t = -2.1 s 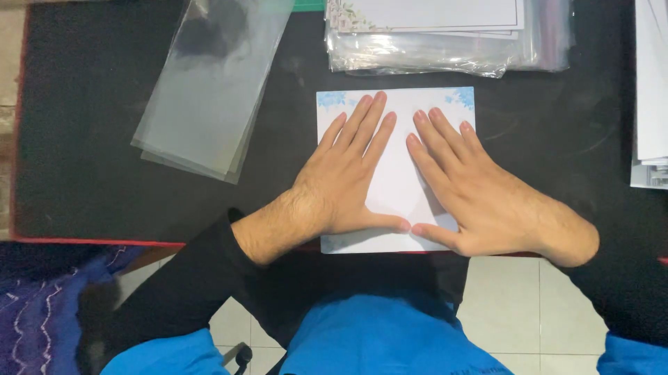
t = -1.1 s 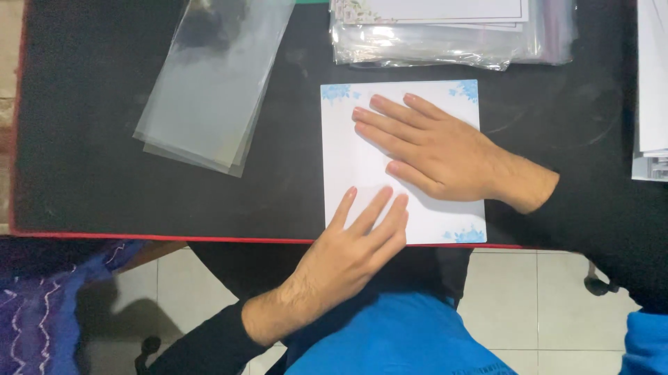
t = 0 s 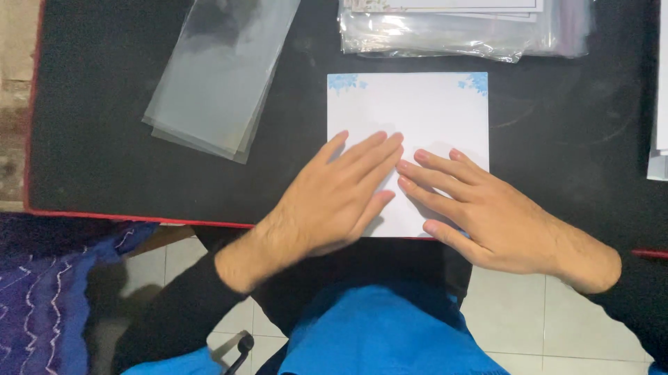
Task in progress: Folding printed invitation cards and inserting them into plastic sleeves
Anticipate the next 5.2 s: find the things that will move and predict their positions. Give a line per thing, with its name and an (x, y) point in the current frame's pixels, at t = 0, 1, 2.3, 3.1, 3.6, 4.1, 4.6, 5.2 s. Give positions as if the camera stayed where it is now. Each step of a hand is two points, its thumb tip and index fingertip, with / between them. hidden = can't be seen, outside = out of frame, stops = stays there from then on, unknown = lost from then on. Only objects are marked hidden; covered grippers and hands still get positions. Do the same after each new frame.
folded floral invitation card: (443, 5) (443, 5) (450, 15) (416, 36) (387, 107) (350, 137) (344, 136) (339, 135)
clear plastic sleeve: (449, 7) (449, 7) (459, 20) (420, 47) (402, 111) (373, 132) (370, 129) (370, 127)
left hand: (392, 197)/(402, 150) (407, 155)/(408, 93) (398, 19)/(398, 51) (367, 63)/(374, 62) (390, 204)/(406, 119) (417, 106)/(421, 82) (407, 99)/(413, 76) (400, 92)/(406, 66)
right hand: (427, 230)/(398, 182) (409, 249)/(395, 202) (437, 160)/(407, 133) (564, 66)/(481, 30) (480, 85)/(475, 81) (486, 96)/(462, 79) (467, 101)/(495, 62) (490, 109)/(478, 90)

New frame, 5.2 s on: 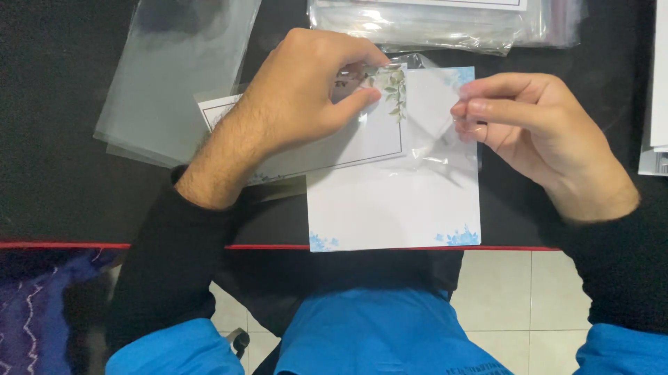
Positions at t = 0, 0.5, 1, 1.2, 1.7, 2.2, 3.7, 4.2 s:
folded floral invitation card: (313, 144) (318, 142) (363, 138) (436, 94) (513, 68) (439, 160) (426, 185) (417, 186)
clear plastic sleeve: (344, 139) (351, 137) (357, 137) (357, 121) (219, 90) (187, 108) (171, 76) (171, 76)
left hand: (376, 96)/(382, 67) (388, 102)/(394, 75) (392, 111)/(396, 80) (371, 85)/(367, 58) (232, 42)/(218, 39) (232, 76)/(216, 57) (406, 146)/(421, 114) (407, 143)/(424, 106)
right hand: (474, 111)/(461, 91) (440, 131)/(420, 116) (444, 118)/(453, 125) (536, 50)/(540, 50) (594, 24)/outside (486, 89)/(484, 80) (446, 115)/(412, 97) (517, 80)/(410, 108)

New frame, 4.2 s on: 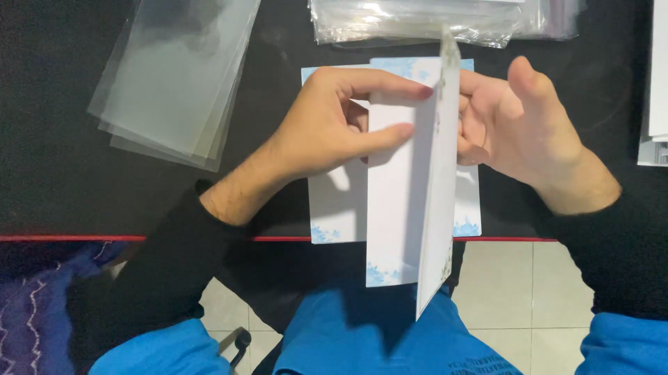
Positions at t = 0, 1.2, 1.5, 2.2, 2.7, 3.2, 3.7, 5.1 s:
folded floral invitation card: (420, 175) (395, 160) (394, 153) stops
left hand: (410, 132)/(426, 95) (352, 134)/(352, 106) (351, 129)/(349, 103) (363, 107)/(354, 59) (362, 104)/(352, 64) (374, 122)/(362, 54) (392, 140)/(409, 84) (363, 232)/(389, 220)
right hand: (519, 65)/(413, 98) (416, 160)/(419, 97) (414, 264)/(365, 174) (414, 257)/(370, 159) (415, 259)/(370, 156) (417, 257)/(370, 157) (414, 250)/(379, 181) (392, 206)/(379, 142)

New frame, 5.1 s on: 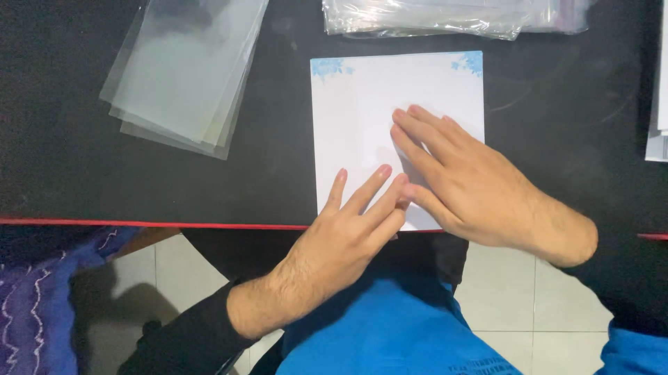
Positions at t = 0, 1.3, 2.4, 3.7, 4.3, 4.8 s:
folded floral invitation card: hidden hidden hidden outside (388, 78) (340, 125)
clear plastic sleeve: hidden hidden hidden outside (406, 72) (356, 120)
left hand: (371, 221)/(398, 210) (403, 223)/(395, 233) (406, 261)/(404, 223) (413, 40)/outside (326, 44)/(343, 27) (299, 96)/(320, 64)
right hand: (401, 194)/(389, 131) (392, 176)/(363, 123) (414, 227)/(386, 171) (394, 262)/(398, 221) (480, 149)/(588, 45) (478, 73)/(461, 67)

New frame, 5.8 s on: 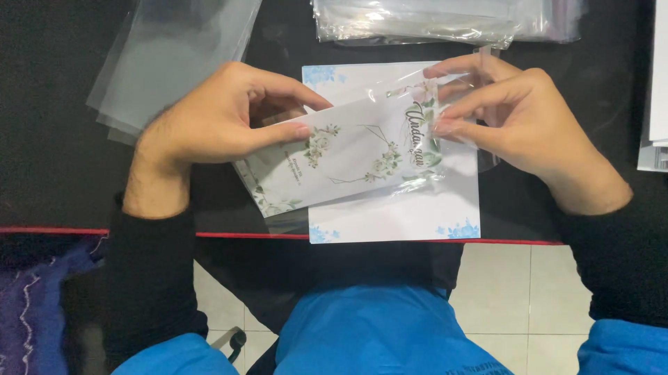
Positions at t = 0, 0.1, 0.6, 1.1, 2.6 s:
folded floral invitation card: (342, 146) (350, 148) (467, 47) (452, 111) (408, 136)
clear plastic sleeve: (357, 143) (360, 146) (235, 115) (181, 67) (176, 71)
left hand: (307, 137)/(330, 112) (307, 142)/(328, 115) (205, 102)/(215, 48) (130, 23)/(125, 41) (332, 156)/(333, 127)
right hand: (440, 134)/(438, 121) (446, 134)/(442, 125) (590, 8)/(589, 3) (540, 36)/(544, 25) (458, 119)/(451, 64)

